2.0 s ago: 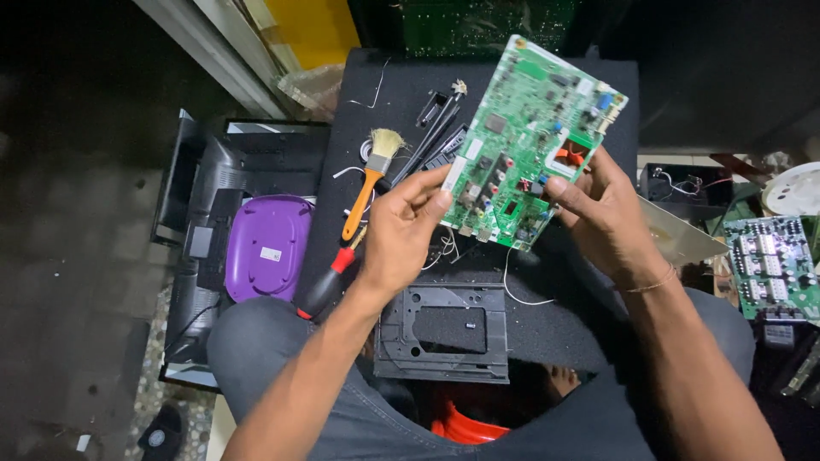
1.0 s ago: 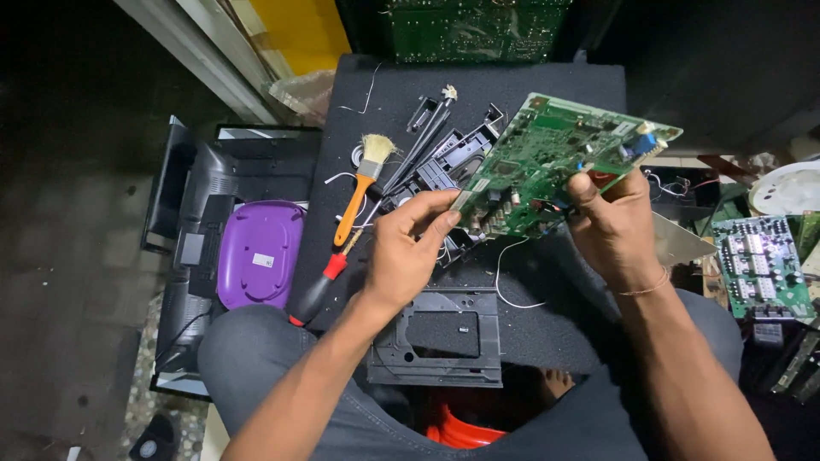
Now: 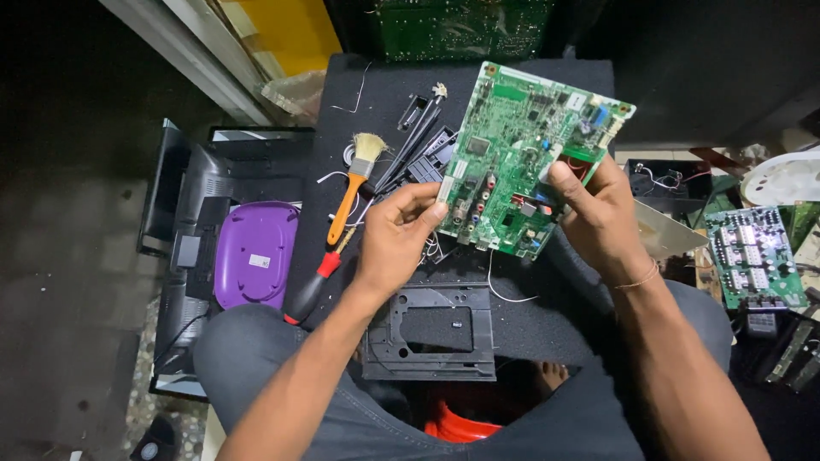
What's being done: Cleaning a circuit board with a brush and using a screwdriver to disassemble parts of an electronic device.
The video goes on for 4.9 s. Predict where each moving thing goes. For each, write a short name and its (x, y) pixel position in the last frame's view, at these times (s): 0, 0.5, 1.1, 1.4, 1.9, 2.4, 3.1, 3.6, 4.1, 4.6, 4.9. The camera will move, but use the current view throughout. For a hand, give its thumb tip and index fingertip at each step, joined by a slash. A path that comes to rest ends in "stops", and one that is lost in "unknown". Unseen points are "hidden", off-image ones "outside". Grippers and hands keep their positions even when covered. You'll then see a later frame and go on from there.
green circuit board with AV jacks: (530, 159) (564, 129) (604, 111) (595, 114) (530, 145) (531, 143) (527, 146) (510, 155) (478, 157) (479, 157) (476, 164)
orange-handled paintbrush: (352, 187) (352, 187) (352, 187) (352, 189) (402, 156) (465, 199) (449, 230) (362, 201) (390, 229) (398, 233) (400, 234)
left hand: (446, 208)/(449, 187) (389, 175)/(397, 167) (330, 188)/(328, 189) (346, 218)/(333, 220) (376, 188)/(371, 162) (450, 221)/(455, 217) (441, 231)/(443, 230) (396, 182)/(394, 186) (439, 198)/(415, 238) (447, 204)/(427, 239) (464, 209)/(443, 239)
right hand: (554, 161)/(553, 164) (613, 139)/(606, 137) (647, 137)/(634, 112) (637, 140)/(620, 123) (570, 139)/(549, 146) (570, 139)/(551, 148) (548, 150)/(546, 144) (553, 149)/(534, 142) (492, 209)/(497, 166) (500, 196)/(503, 174) (503, 197)/(505, 180)

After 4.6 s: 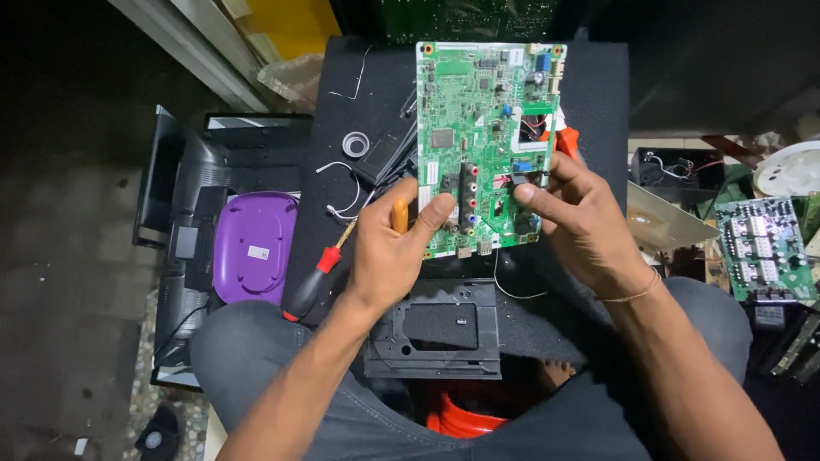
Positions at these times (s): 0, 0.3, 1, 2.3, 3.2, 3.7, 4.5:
green circuit board with AV jacks: (487, 147) (484, 154) (499, 147) (494, 189) (473, 157) (467, 158) (517, 155)
orange-handled paintbrush: (401, 228) (403, 230) (399, 228) (419, 290) (419, 281) (411, 277) (364, 216)
left hand: (452, 197)/(431, 233) (470, 203)/(448, 234) (452, 202)/(454, 198) (426, 179)/(449, 189) (423, 205)/(432, 214) (406, 194)/(425, 195) (377, 178)/(400, 155)
right hand: (508, 189)/(512, 165) (512, 189)/(513, 171) (510, 188)/(506, 173) (485, 237)/(481, 213) (490, 225)/(504, 192) (491, 216)/(497, 187) (566, 168)/(525, 155)

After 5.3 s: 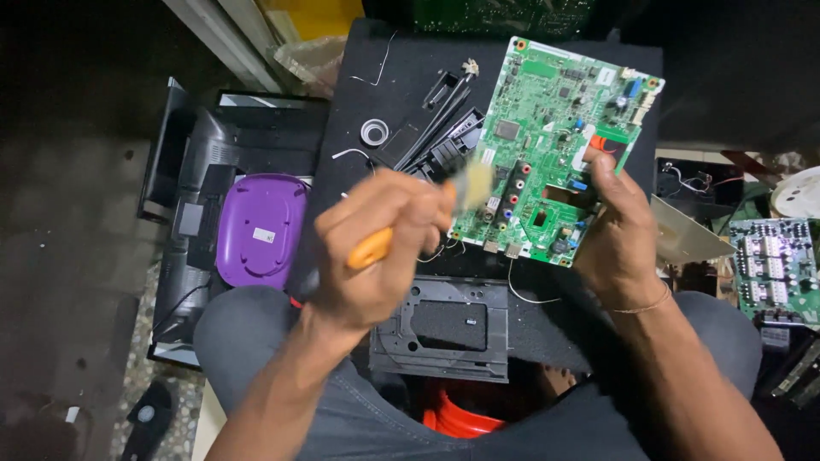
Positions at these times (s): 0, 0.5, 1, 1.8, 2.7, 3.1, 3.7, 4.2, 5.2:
green circuit board with AV jacks: (555, 151) (555, 157) (537, 178) (512, 197) (514, 196) (548, 175) (572, 158) (562, 158) (562, 152)
orange-handled paintbrush: (429, 211) (408, 198) (418, 187) (435, 180) (444, 177) (478, 215) (504, 247) (521, 249) (523, 251)
left hand: (428, 204)/(440, 216) (412, 204)/(425, 208) (438, 206)/(443, 181) (443, 209)/(451, 186) (452, 205)/(456, 182) (494, 237)/(496, 222) (523, 265)/(519, 260) (541, 283)/(543, 264) (529, 277)/(528, 265)
right hand: (601, 168)/(573, 153) (596, 169)/(566, 154) (570, 183)/(553, 179) (543, 206)/(532, 200) (544, 205)/(531, 194) (583, 178)/(557, 169) (611, 170)/(585, 159) (619, 164)/(576, 160) (634, 171)/(578, 149)

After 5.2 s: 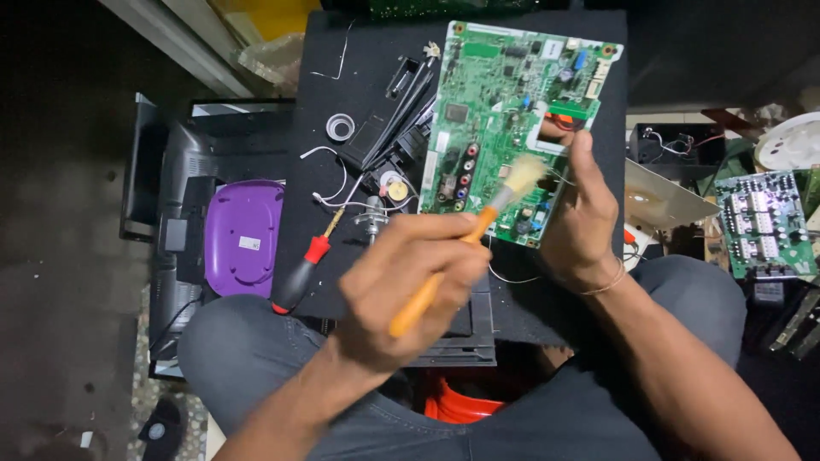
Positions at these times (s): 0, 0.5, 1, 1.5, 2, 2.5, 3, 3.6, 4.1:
green circuit board with AV jacks: (516, 132) (498, 143) (474, 154) (469, 156) (467, 156) (473, 162) (472, 167) (478, 156) (508, 137)
orange-handled paintbrush: (474, 238) (478, 233) (472, 228) (461, 201) (462, 209) (392, 162) (368, 142) (357, 150) (392, 169)
left hand: (482, 264)/(481, 252) (486, 259)/(488, 241) (477, 253)/(477, 230) (495, 250)/(484, 220) (471, 224)/(473, 209) (391, 186)/(405, 177) (372, 168)/(388, 163) (372, 166)/(375, 165) (398, 180)/(396, 175)
right hand: (588, 143)/(533, 127) (574, 143)/(522, 122) (548, 159)/(500, 143) (531, 169)/(485, 160) (525, 171)/(495, 179) (523, 169)/(487, 153) (520, 173)/(485, 158) (542, 158)/(504, 151) (577, 141)/(537, 128)

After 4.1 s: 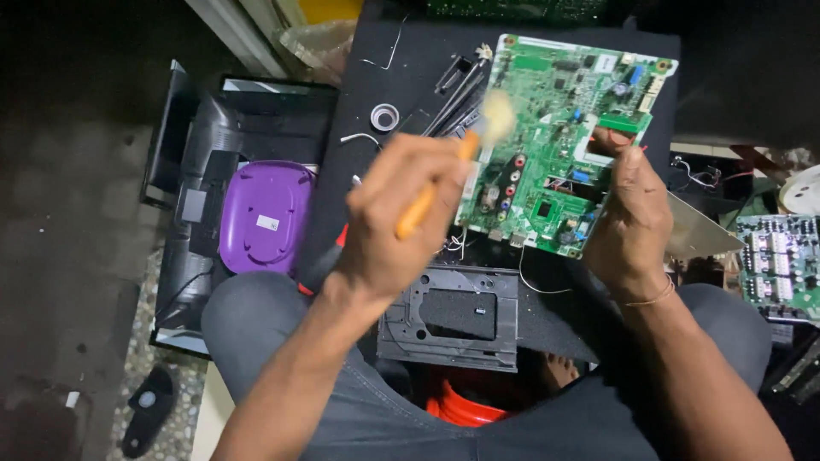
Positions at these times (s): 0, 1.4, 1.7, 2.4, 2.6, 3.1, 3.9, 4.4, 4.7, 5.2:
green circuit board with AV jacks: (562, 143) (604, 120) (608, 118) (583, 131) (582, 127) (578, 145) (636, 160) (655, 148) (622, 134) (598, 154)
orange-handled paintbrush: (459, 160) (457, 205) (466, 206) (454, 189) (426, 158) (424, 161) (515, 238) (477, 197) (475, 201) (464, 207)
left hand: (462, 172)/(462, 167) (463, 184)/(465, 213) (471, 202)/(478, 206) (465, 206)/(473, 192) (444, 177)/(442, 164) (451, 177)/(459, 181) (570, 268)/(560, 219) (508, 238)/(501, 175) (480, 204)/(489, 204) (466, 196)/(483, 212)
right hand: (636, 154)/(592, 139) (678, 139)/(631, 114) (684, 138)/(638, 118) (659, 138)/(607, 127) (659, 138)/(613, 129) (642, 135)/(608, 129) (634, 240)/(591, 122) (729, 182)/(662, 95) (675, 160)/(641, 116) (715, 121)/(639, 104)

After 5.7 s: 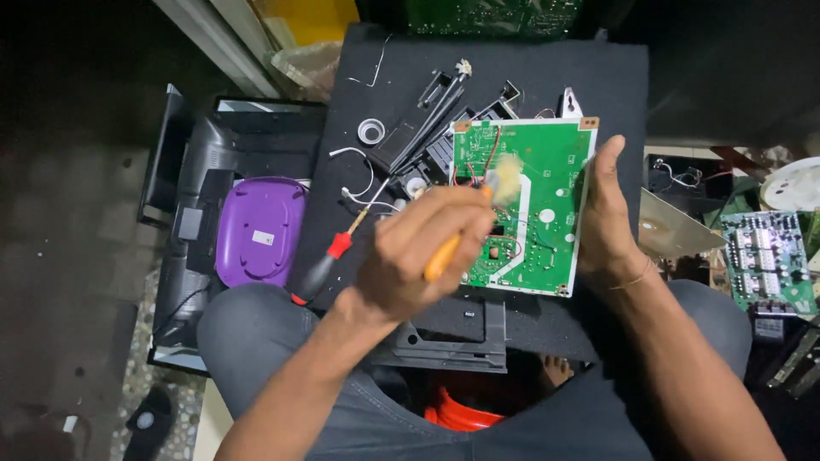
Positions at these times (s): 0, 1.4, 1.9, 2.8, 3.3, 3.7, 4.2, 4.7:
green circuit board with AV jacks: (525, 205) (674, 129) (710, 99) (539, 67) (543, 80) stops
orange-handled paintbrush: (474, 215) (320, 156) (323, 147) (329, 146) (328, 151) (314, 143) (336, 159) (377, 177)
left hand: (482, 215)/(491, 219) (350, 146)/(348, 136) (361, 152)/(349, 150) (359, 154)/(352, 146) (357, 145)/(347, 144) (333, 144)/(329, 120) (354, 162)/(361, 146) (400, 187)/(405, 182)
right hand: (629, 134)/(532, 152) (800, 138)/(735, 77) (707, 145)/(744, 110) (545, 89)/(526, 40) (496, 107)/(473, 60) (440, 111)/(412, 102) (447, 113)/(424, 81) (472, 257)/(473, 186)

